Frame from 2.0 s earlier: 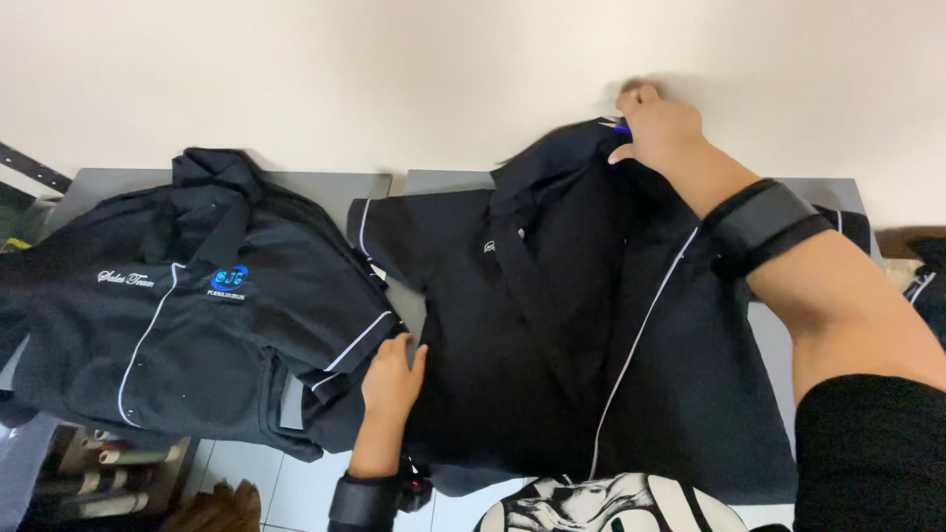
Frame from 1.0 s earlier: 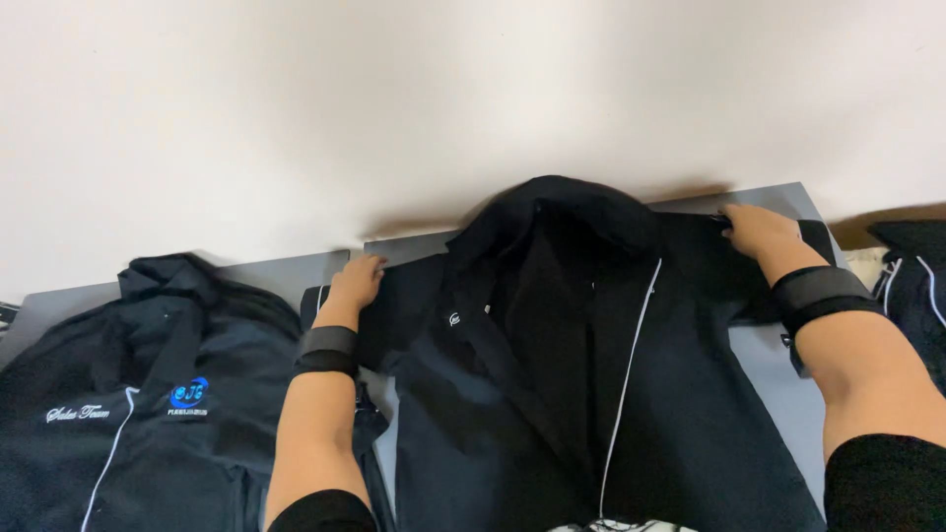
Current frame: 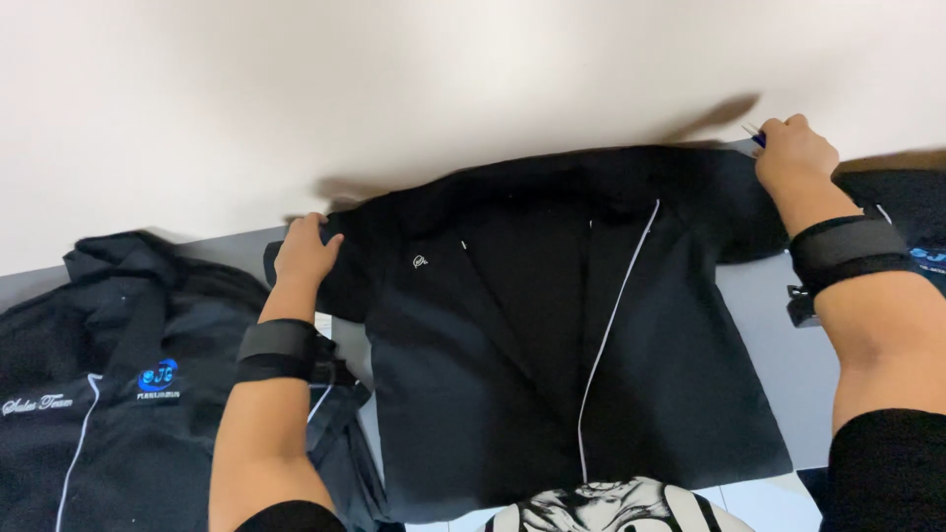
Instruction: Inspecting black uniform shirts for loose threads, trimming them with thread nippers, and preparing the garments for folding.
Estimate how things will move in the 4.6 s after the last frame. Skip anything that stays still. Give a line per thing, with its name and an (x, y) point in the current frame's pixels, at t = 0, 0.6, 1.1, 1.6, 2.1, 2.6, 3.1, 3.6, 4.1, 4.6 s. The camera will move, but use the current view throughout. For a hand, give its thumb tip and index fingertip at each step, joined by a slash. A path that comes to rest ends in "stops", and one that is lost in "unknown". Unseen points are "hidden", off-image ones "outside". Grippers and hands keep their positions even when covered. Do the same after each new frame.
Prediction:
black uniform shirt with white piping: (559, 322) (559, 383) (559, 383) (559, 383) (559, 383) (540, 360) (537, 352) stops
blue thread nippers: (757, 136) (715, 301) (711, 416) (722, 386) (609, 271) (559, 244) (558, 241) (543, 244) (532, 241) (528, 240)
left hand: (336, 237)/(318, 222) (391, 459)/(365, 430) (386, 488)/(361, 487) (364, 492)/(339, 482) (454, 314)/(449, 309) (510, 249)/(507, 242) (520, 246)/(521, 240) (509, 234)/(512, 234) stops
right hand: (761, 150)/(767, 135) (708, 315)/(718, 298) (714, 429)/(704, 402) (726, 405)/(712, 375) (611, 282)/(616, 265) (562, 258)/(571, 245) (561, 254)/(571, 245) (547, 257)/(555, 247) (536, 253)/(544, 245) (530, 252)/(536, 244)

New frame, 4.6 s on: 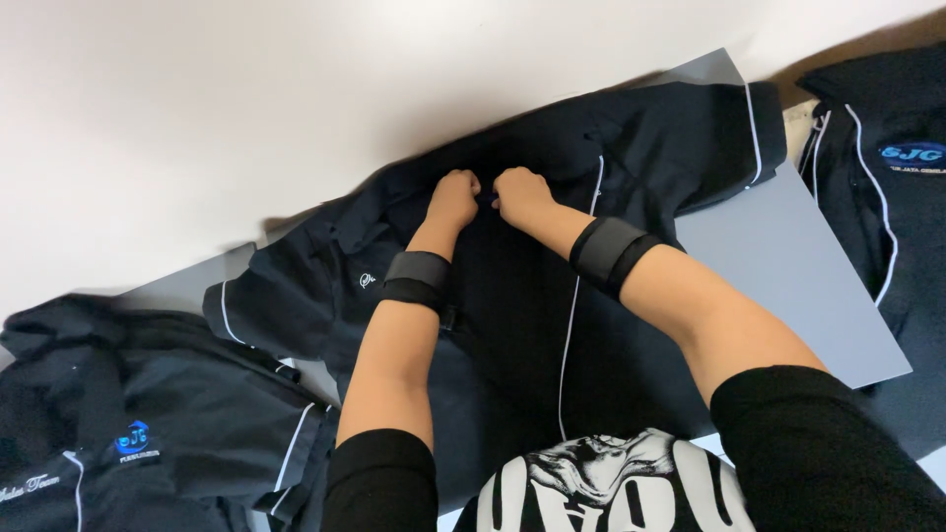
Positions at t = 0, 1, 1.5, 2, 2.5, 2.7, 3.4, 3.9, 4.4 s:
black uniform shirt with white piping: (517, 303) (503, 295) (503, 295) (503, 295) (503, 295) (503, 295) (494, 297) (489, 283) (488, 275)
blue thread nippers: (491, 195) (568, 175) (741, 221) (846, 323) (778, 286) (691, 276) (481, 216) (466, 194) (460, 178)
left hand: (473, 190)/(475, 189) (472, 185)/(468, 193) (595, 325)/(583, 332) (697, 404)/(722, 398) (599, 357)/(600, 343) (512, 313)/(511, 303) (456, 217)/(457, 201) (461, 198)/(459, 192) (446, 182)/(450, 180)
right hand: (494, 207)/(500, 197) (570, 186)/(576, 171) (726, 226)/(731, 207) (808, 313)/(813, 293) (753, 278)/(752, 255) (679, 266)/(677, 247) (501, 223)/(503, 210) (486, 206)/(492, 195) (475, 191)/(484, 182)

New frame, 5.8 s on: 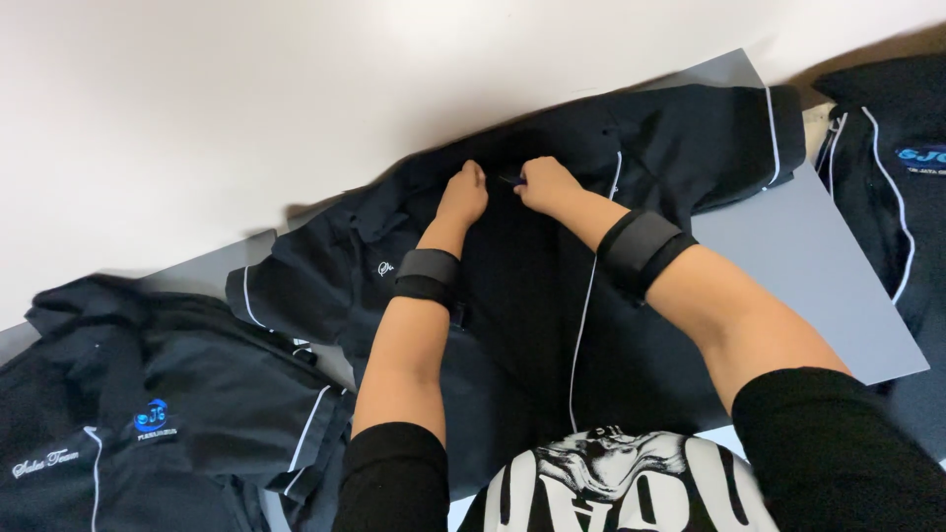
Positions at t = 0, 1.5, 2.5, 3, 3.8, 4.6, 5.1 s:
black uniform shirt with white piping: (525, 288) (550, 304) (550, 304) (550, 304) (549, 299) (547, 290) (550, 282)
blue thread nippers: (511, 180) (735, 248) (804, 243) stops
left hand: (483, 174)/(481, 174) (725, 415)/(734, 388) (549, 418)/(544, 412) (459, 428)/(421, 435) (421, 443)/(408, 443) (439, 459)/(422, 443) (440, 445)/(419, 426)
right hand: (517, 194)/(526, 188) (750, 271)/(761, 260) (650, 356)/(654, 354) (670, 325)/(690, 305) (750, 303)/(762, 307) (748, 348)/(745, 328) (754, 341)/(759, 322)

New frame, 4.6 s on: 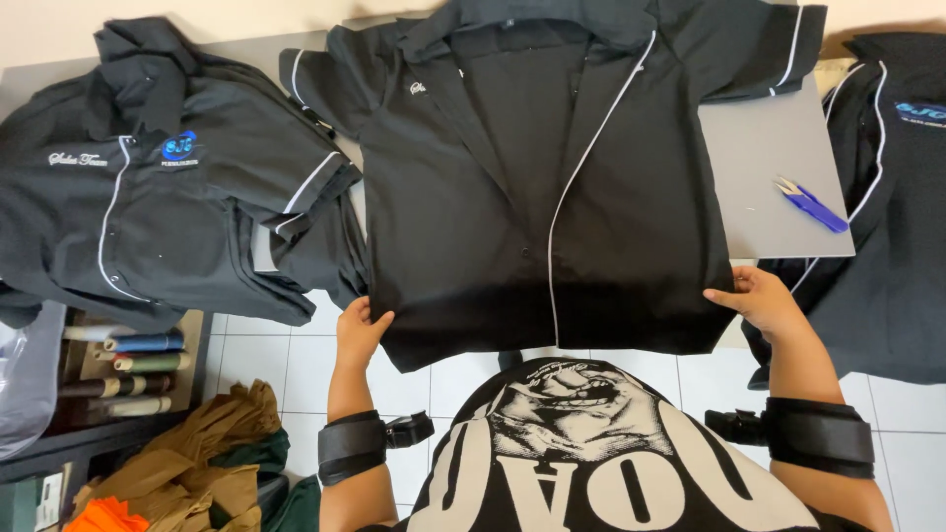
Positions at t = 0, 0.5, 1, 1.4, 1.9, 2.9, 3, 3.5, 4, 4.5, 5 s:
black uniform shirt with white piping: (540, 177) (546, 183) (530, 166) (530, 166) (526, 174) (512, 135) (509, 135) (513, 144) (517, 152) (516, 144) (501, 138)
left hand: (391, 313)/(379, 297) (395, 306)/(381, 285) (360, 244)/(355, 235) (393, 175)/(389, 167) (421, 148)/(420, 145) (427, 140)/(420, 149) (430, 124)/(424, 128) (430, 56)/(427, 56) (417, 51)/(412, 54) (430, 50)/(426, 50) (477, 49)/(477, 48)
right hand: (709, 294)/(714, 279) (719, 299)/(730, 286) (719, 250)/(728, 248) (637, 141)/(640, 144) (435, 117)/(448, 105) (430, 40)/(427, 41) (432, 37)/(429, 38) (453, 60)/(453, 58) (610, 78)/(615, 89) (580, 23)/(577, 30) (485, 36)/(490, 40)

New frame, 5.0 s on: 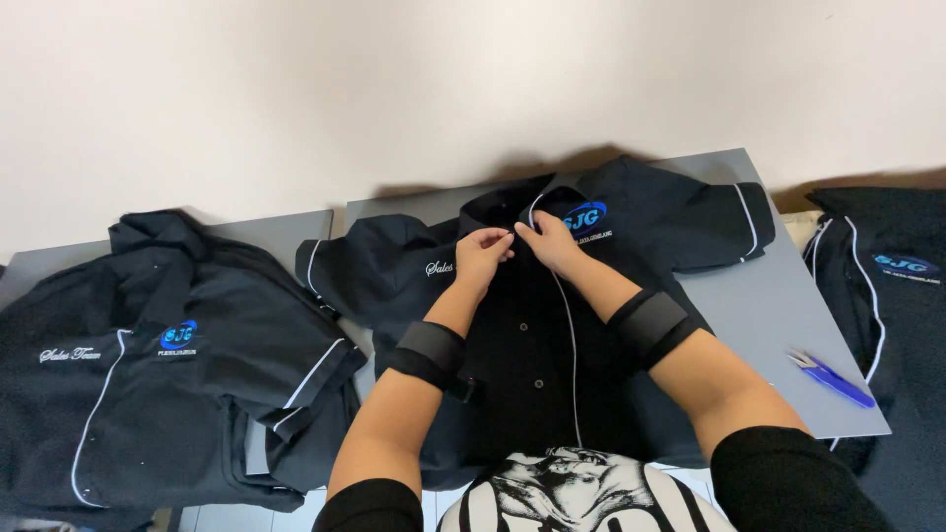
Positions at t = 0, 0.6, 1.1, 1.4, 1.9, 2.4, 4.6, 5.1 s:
black uniform shirt with white piping: (540, 313) (540, 317) (536, 321) (537, 318) (539, 320) (541, 321) (569, 294) (604, 320)
left hand: (510, 236)/(509, 234) (507, 240)/(508, 238) (515, 241)/(510, 238) (508, 241)/(508, 241) (517, 247)/(515, 239) (513, 251)/(514, 246) (266, 241)/(268, 238) (338, 254)/(315, 251)
right hand: (517, 226)/(520, 227) (520, 241)/(516, 241) (513, 244)/(521, 248) (515, 246)/(519, 248) (521, 240)/(528, 240) (524, 248)/(526, 251) unknown

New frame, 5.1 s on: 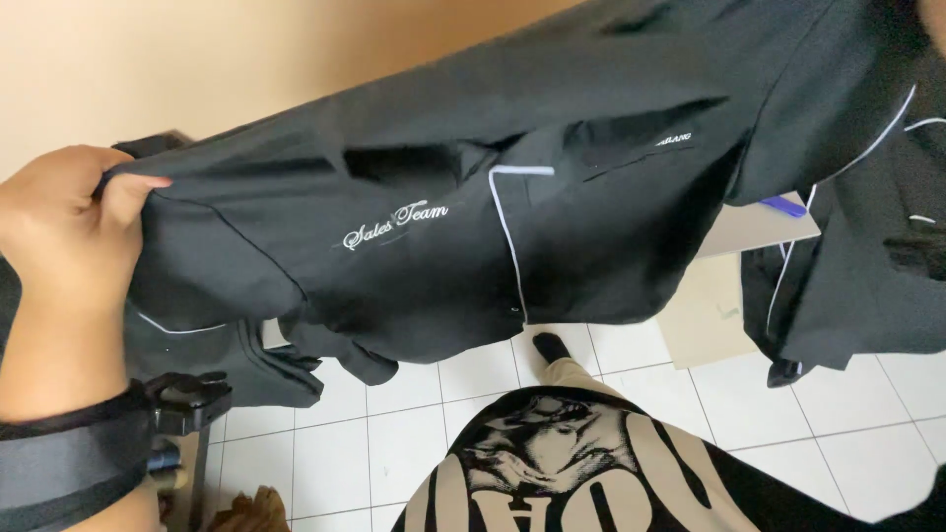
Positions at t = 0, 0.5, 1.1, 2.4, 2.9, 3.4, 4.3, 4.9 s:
black uniform shirt with white piping: (503, 207) (497, 212) (471, 223) (474, 239) (475, 238) (477, 229) (487, 231) (484, 232)
left hand: (149, 174)/(117, 175) (180, 167)/(163, 167) (209, 93)/(200, 102) (482, 392)/(483, 386) (479, 347)/(482, 338) (498, 330)/(489, 321) (501, 326)/(495, 322) (502, 320)/(499, 314)

